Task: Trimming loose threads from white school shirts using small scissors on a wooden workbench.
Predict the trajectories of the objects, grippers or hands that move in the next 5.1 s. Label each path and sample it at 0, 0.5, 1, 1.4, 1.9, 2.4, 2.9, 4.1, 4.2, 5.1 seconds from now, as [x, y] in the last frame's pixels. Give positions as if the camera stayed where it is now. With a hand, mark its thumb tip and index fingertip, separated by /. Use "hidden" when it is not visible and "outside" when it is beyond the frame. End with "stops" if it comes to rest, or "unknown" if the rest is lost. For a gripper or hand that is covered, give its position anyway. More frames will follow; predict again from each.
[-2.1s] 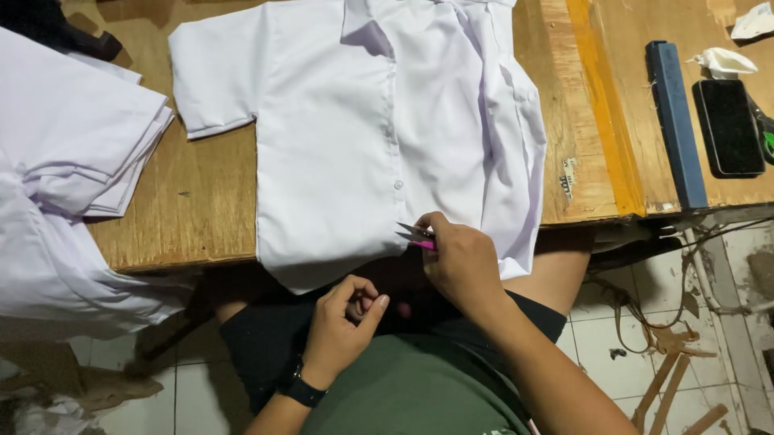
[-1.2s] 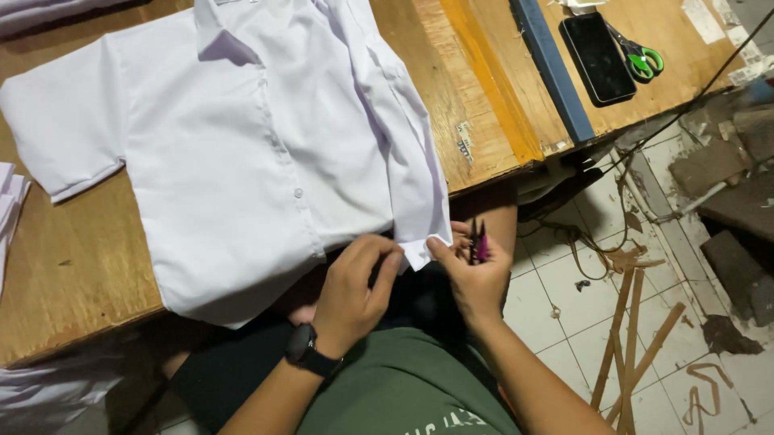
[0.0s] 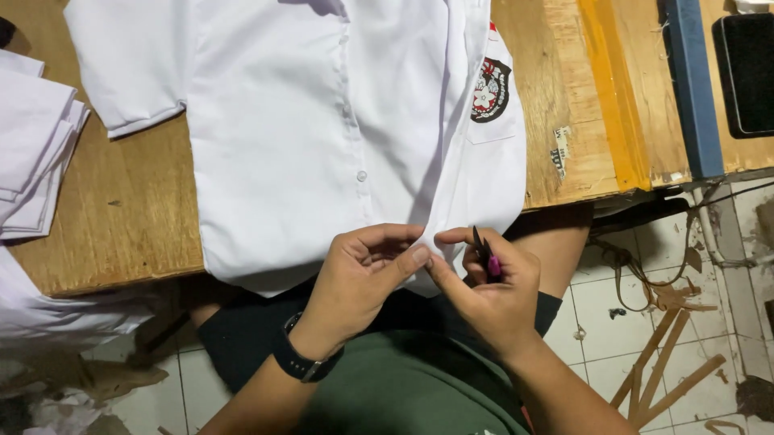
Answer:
white school shirt with badge: [351, 115] [352, 103] [351, 97] [355, 96] stops
small pink and black thread snips: [487, 257] [496, 268] [542, 226] [549, 204] [557, 179] [559, 166] [551, 231] [524, 231] [524, 232] [535, 235]
left hand: [431, 254]/[429, 235] [433, 245]/[443, 229] [462, 225]/[473, 201] [479, 211]/[482, 184] [478, 199]/[483, 187] [473, 196]/[476, 184] [475, 207]/[476, 191] [489, 211]/[491, 196] stops
right hand: [426, 254]/[443, 233] [436, 242]/[449, 219] [472, 225]/[472, 216] [484, 208]/[483, 198] [493, 185]/[486, 192] [496, 177]/[489, 192] [525, 229]/[525, 190] [507, 234]/[511, 202] [507, 234]/[510, 202] [516, 237]/[509, 203]

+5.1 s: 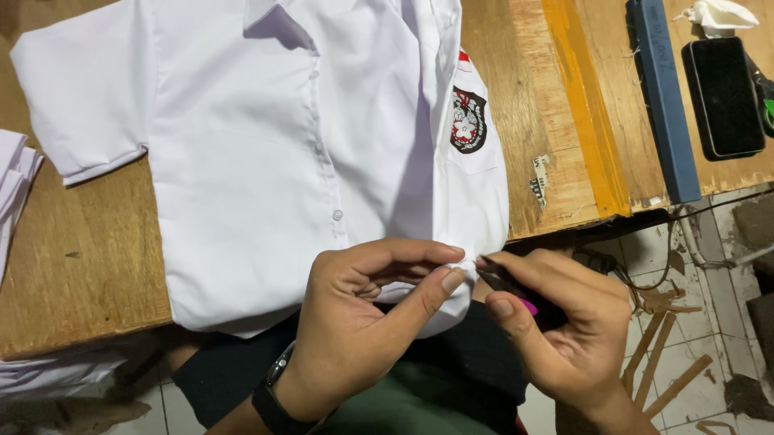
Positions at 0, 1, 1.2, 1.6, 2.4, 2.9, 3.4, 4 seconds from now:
white school shirt with badge: [324, 145] [316, 144] [318, 145] [317, 136] [314, 123] stops
small pink and black thread snips: [513, 291] [630, 241] [533, 241] [465, 230] [453, 203] [485, 175] [453, 200] [448, 199]
left hand: [462, 277]/[464, 257] [355, 280]/[324, 219] [392, 206]/[364, 160] [395, 204]/[391, 180] [403, 202]/[407, 187] [409, 185]/[410, 178] [409, 191]/[413, 183] [409, 190]/[420, 185]
right hand: [492, 295]/[485, 255] [582, 225]/[603, 212] [491, 230]/[492, 209] [416, 218]/[421, 195] [417, 189]/[410, 175] [485, 174]/[453, 163] [429, 199]/[437, 185] [421, 198]/[432, 181]

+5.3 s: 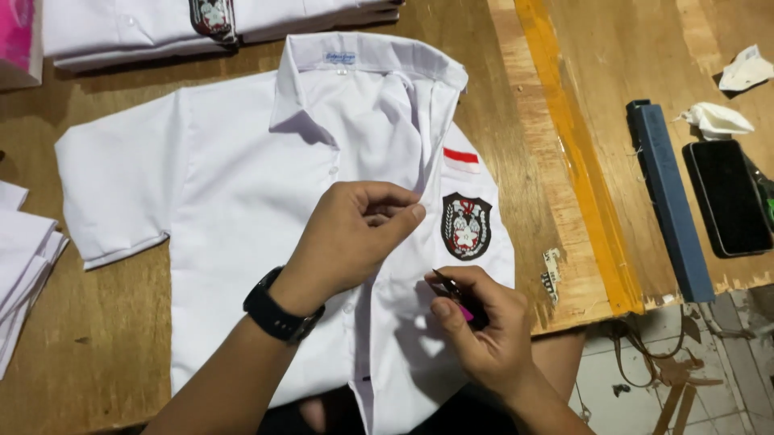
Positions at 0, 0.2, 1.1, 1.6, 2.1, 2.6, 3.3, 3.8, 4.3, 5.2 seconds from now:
white school shirt with badge: [342, 232] [342, 228] [328, 190] [334, 205] [333, 201] stops
small pink and black thread snips: [455, 297] [479, 267] [436, 206] [484, 190] [436, 195] [428, 194] [423, 192] [421, 190] [421, 191] [450, 210]
left hand: [423, 210]/[424, 209] [411, 213]/[412, 201] [397, 202]/[404, 175] [394, 200]/[397, 190] [391, 201]/[385, 198] [392, 203]/[389, 198] [391, 201]/[387, 199] [390, 199]/[387, 197] [391, 199]/[387, 195] [385, 198]/[392, 158]
right hand: [439, 303]/[437, 280] [456, 270]/[458, 242] [416, 220]/[399, 176] [438, 180]/[440, 184] [423, 206]/[434, 183] [419, 208]/[427, 185] [408, 203]/[424, 184] [407, 200]/[420, 185] [406, 200]/[420, 186] [400, 198]/[404, 184]

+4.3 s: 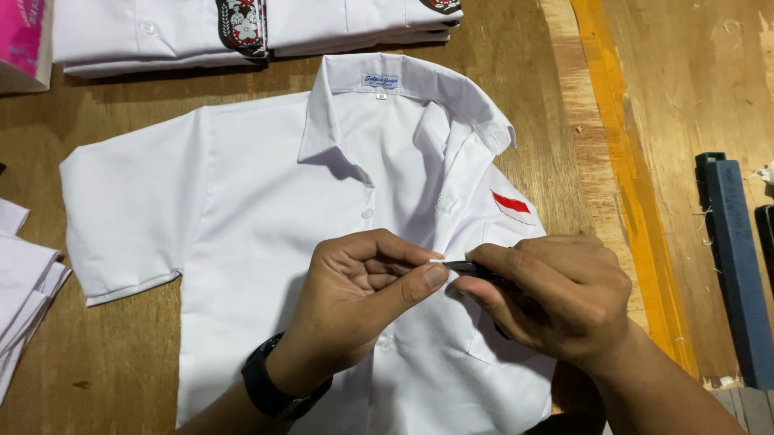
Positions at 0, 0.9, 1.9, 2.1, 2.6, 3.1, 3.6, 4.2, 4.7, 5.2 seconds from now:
small pink and black thread snips: [478, 271] [515, 306] [508, 246] [518, 261] [529, 245] [511, 306] [493, 286] [503, 277] [522, 275] [511, 289]
left hand: [441, 277]/[435, 268] [435, 277]/[441, 219] [456, 277]/[442, 247] [428, 282]/[457, 252] [448, 278]/[461, 278] [439, 268]/[451, 254] [449, 269]/[457, 261] [459, 275]/[458, 255] [445, 267]/[428, 206] [441, 261]/[434, 224]
right hand: [460, 282]/[476, 263] [455, 282]/[459, 264] [508, 242]/[483, 237] [499, 251]/[491, 254] [478, 245]/[494, 226] [502, 328]/[458, 244] [488, 273]/[472, 254] [489, 263]/[480, 255] [458, 270]/[457, 246] [462, 265]/[457, 251]

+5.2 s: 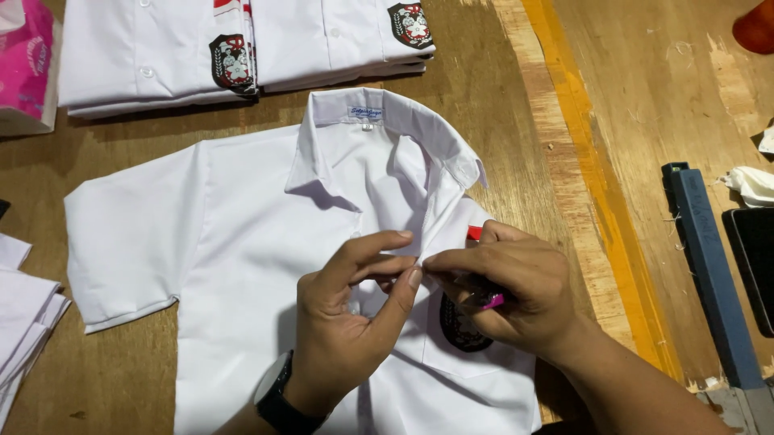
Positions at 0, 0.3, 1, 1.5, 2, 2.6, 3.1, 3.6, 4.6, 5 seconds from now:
small pink and black thread snips: [485, 297] [462, 293] [489, 270] [460, 275] [458, 274] [458, 274] [480, 267] [493, 273] [477, 266] [489, 247]
left hand: [418, 274]/[408, 240] [422, 278]/[428, 259] [411, 270]/[407, 254] [410, 272]/[407, 257] [415, 273]/[409, 259] [417, 273]/[411, 259] [414, 271]/[405, 252] [425, 283]/[411, 257] [442, 296]/[411, 235] [419, 271]/[421, 264]
right hand: [439, 277]/[433, 264] [462, 283]/[444, 267] [472, 279]/[459, 245] [438, 282]/[442, 262] [436, 282]/[441, 260] [432, 280]/[440, 262] [454, 276]/[456, 260] [450, 269]/[441, 262] [455, 267]/[451, 270] [456, 242]/[446, 232]

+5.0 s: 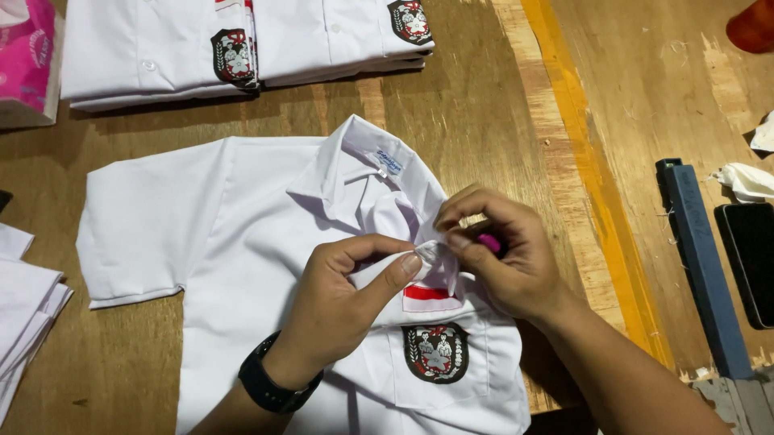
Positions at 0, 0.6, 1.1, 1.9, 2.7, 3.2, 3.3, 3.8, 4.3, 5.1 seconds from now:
small pink and black thread snips: [486, 239] [477, 254] [486, 230] [483, 240] [480, 269] [488, 257] [490, 255] [464, 266] [539, 227] [464, 275]
left hand: [417, 263]/[419, 256] [413, 262]/[419, 257] [437, 276]/[427, 259] [431, 279]/[429, 266] [423, 263]/[429, 244] [424, 264]/[423, 244] [425, 266]/[424, 247] [424, 266]/[426, 250] [428, 264]/[423, 249] [420, 274]/[428, 251]
right hand: [454, 234]/[444, 224] [438, 260]/[430, 242] [445, 242]/[439, 229] [449, 248]/[443, 211] [445, 275]/[438, 247] [443, 268]/[437, 248] [448, 262]/[438, 245] [458, 264]/[453, 248] [507, 224]/[500, 247] [452, 277]/[443, 249]

